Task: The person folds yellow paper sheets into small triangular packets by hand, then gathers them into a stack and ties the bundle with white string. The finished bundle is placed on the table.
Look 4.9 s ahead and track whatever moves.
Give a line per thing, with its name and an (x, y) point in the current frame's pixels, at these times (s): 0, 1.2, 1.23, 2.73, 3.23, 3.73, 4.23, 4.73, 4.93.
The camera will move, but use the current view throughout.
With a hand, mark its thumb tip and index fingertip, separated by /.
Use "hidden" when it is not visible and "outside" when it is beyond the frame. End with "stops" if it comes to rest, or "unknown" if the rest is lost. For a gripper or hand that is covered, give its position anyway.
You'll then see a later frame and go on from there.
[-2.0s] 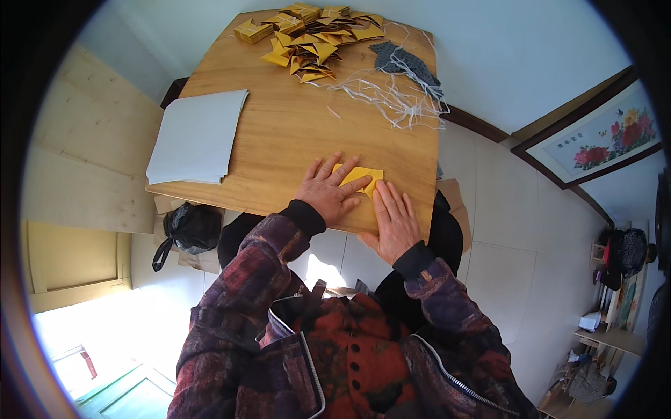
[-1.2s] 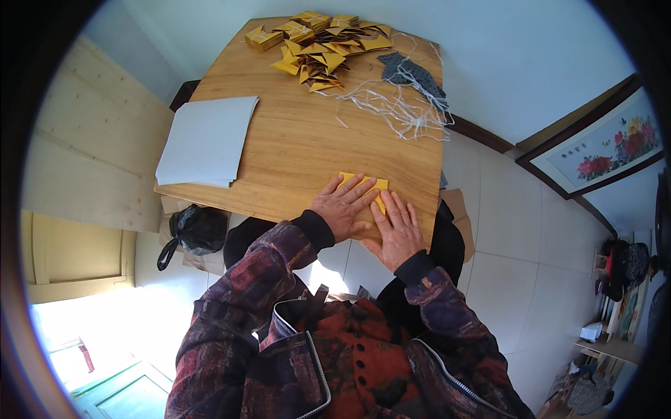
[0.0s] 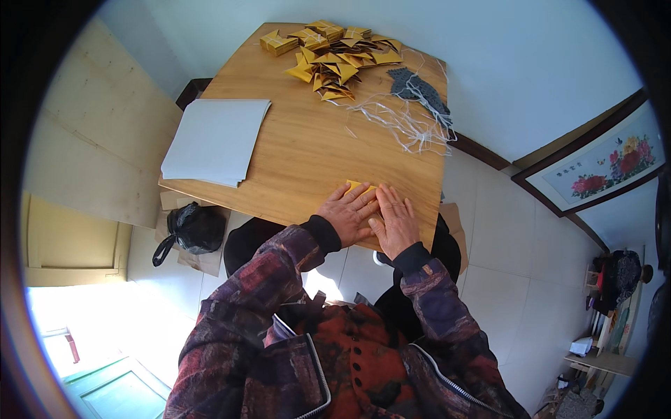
folded gold paper packet: (366, 192) (364, 193) (364, 192) (356, 215) (356, 213) (357, 212) (349, 230) (366, 205) (368, 197)
left hand: (372, 230)/(378, 197) (351, 232)/(353, 193) (351, 232)/(353, 193) (330, 234)/(345, 205) (332, 232)/(344, 205) (335, 229)/(344, 203) (331, 243)/(337, 230) (304, 237)/(306, 223) (288, 212)/(289, 201)

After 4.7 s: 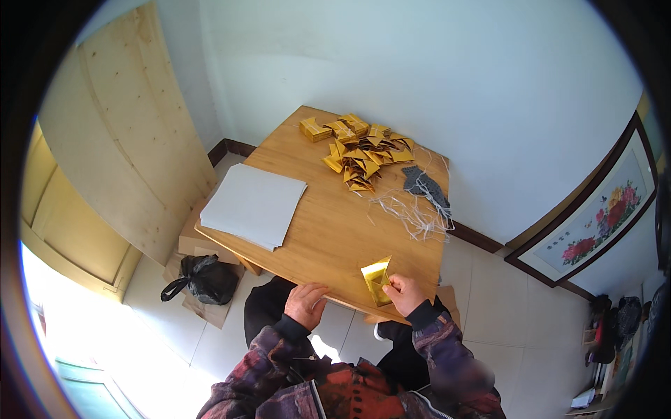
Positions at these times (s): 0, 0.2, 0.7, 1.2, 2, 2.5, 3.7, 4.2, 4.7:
folded gold paper packet: (377, 281) (379, 275) (376, 222) (358, 255) (365, 244) (336, 220) (331, 232) (327, 226) (340, 236)
folded gold paper packet: hidden hidden hidden hidden hidden hidden (400, 142) (412, 135) (368, 209)
left hand: (323, 302)/(328, 290) (312, 279)/(315, 270) (314, 271)/(313, 267) (310, 265)/(308, 254) (359, 252)/(363, 248) (333, 228)/(335, 220) (326, 236)/(329, 229) (327, 231)/(329, 225) (332, 242)/(340, 231)
right hand: (382, 287)/(384, 285) (383, 277)/(381, 278) (378, 226)/(375, 228) (361, 266)/(359, 259) (368, 260)/(364, 255) (364, 145)/(374, 133) (401, 149)/(407, 146) (423, 142)/(424, 142) (379, 224)/(375, 220)

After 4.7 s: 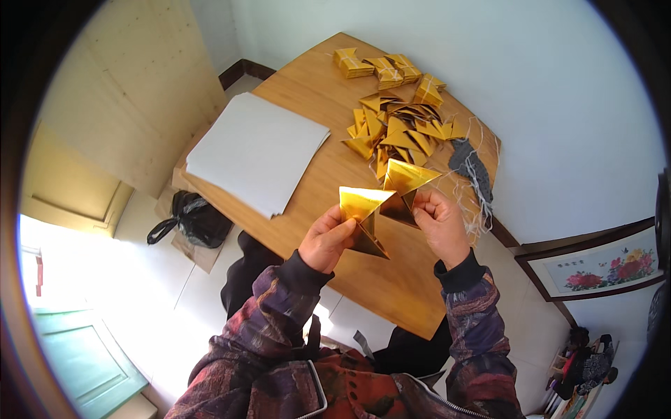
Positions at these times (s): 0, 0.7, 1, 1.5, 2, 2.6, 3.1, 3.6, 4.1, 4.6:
folded gold paper packet: (363, 217) (366, 282) (386, 248) (352, 186) (355, 197) (339, 193) (340, 192) (344, 197) (349, 199) (354, 204)
folded gold paper packet: (405, 186) (382, 265) hidden hidden hidden hidden hidden hidden hidden hidden
folded gold paper packet: hidden hidden hidden (399, 135) (382, 171) hidden hidden hidden hidden hidden
folded gold paper packet: hidden hidden hidden hidden hidden hidden hidden hidden (408, 162) (374, 195)
left hand: (350, 223)/(363, 209) (361, 286)/(367, 266) (381, 256)/(387, 235) (346, 189)/(348, 177) (349, 195)/(359, 186) (334, 189)/(338, 176) (331, 186)/(342, 173) (336, 190)/(342, 182) (342, 194)/(349, 180) (348, 198)/(351, 180)
right hand: (414, 210)/(411, 204) (374, 305)/(375, 295) (387, 261)/(388, 256) (409, 155)/(417, 138) (386, 189)/(382, 186) (361, 152)/(368, 121) (379, 188)/(376, 165) (385, 198)/(388, 179) (414, 169)/(417, 166) (377, 197)/(377, 205)

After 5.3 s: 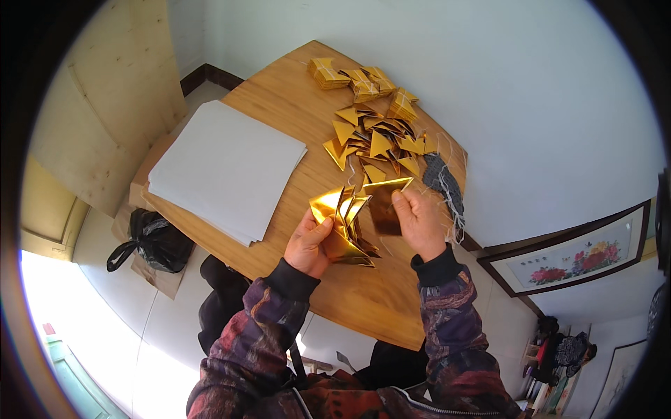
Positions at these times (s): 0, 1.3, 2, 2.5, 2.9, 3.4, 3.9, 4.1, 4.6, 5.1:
folded gold paper packet: (335, 225) (332, 224) (331, 222) (334, 225) (323, 221) (327, 220) (319, 220) (320, 216) (330, 220) (336, 222)
folded gold paper packet: hidden (382, 205) (395, 202) (357, 220) hidden hidden hidden hidden hidden hidden
folded gold paper packet: hidden hidden hidden (411, 164) (411, 160) (430, 181) (338, 216) hidden hidden hidden
folded gold paper packet: hidden hidden (380, 146) (380, 146) (380, 146) (380, 146) (380, 146) (380, 146) (408, 172) (359, 213)
left hand: (330, 218)/(336, 197) (323, 212)/(332, 196) (318, 212)/(332, 198) (326, 215)/(336, 198) (313, 213)/(324, 202) (317, 214)/(334, 206) (309, 210)/(322, 198) (306, 208)/(315, 198) (318, 212)/(333, 201) (329, 217)/(331, 198)
right hand: (394, 197)/(396, 205) (390, 202)/(402, 182) (421, 191)/(416, 191) (344, 200)/(340, 196) (408, 170)/(414, 155) (437, 196)/(432, 196) (351, 251)/(338, 224) (382, 182)/(389, 151) (413, 161)/(414, 174) (362, 207)/(358, 212)

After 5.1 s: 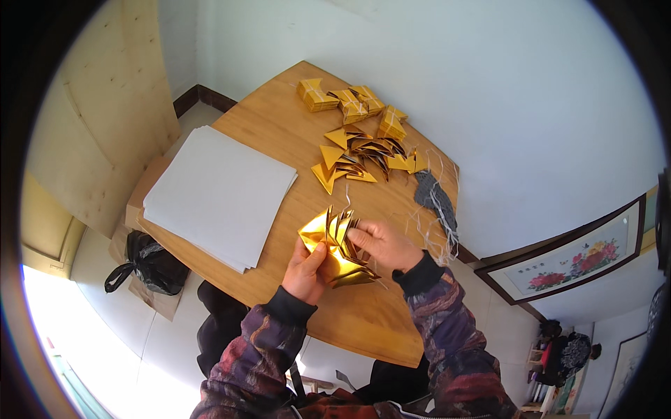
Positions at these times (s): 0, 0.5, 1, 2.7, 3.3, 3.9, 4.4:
folded gold paper packet: (398, 163) (402, 164) (361, 227) hidden hidden hidden hidden
folded gold paper packet: hidden hidden hidden (333, 179) (370, 177) (370, 177) (365, 190)
folded gold paper packet: hidden hidden hidden hidden (380, 160) (353, 222) hidden
left hand: (321, 242)/(323, 223) (309, 239)/(325, 228) (309, 236)/(329, 225) (312, 238)/(327, 228) (309, 237)/(330, 224) (315, 238)/(323, 225) (309, 236)/(326, 224)
right hand: (354, 230)/(350, 235) (403, 175)/(401, 163) (384, 248)/(367, 227) (352, 196)/(345, 194) (385, 176)/(387, 178) (363, 221)/(360, 217) (368, 209)/(374, 188)

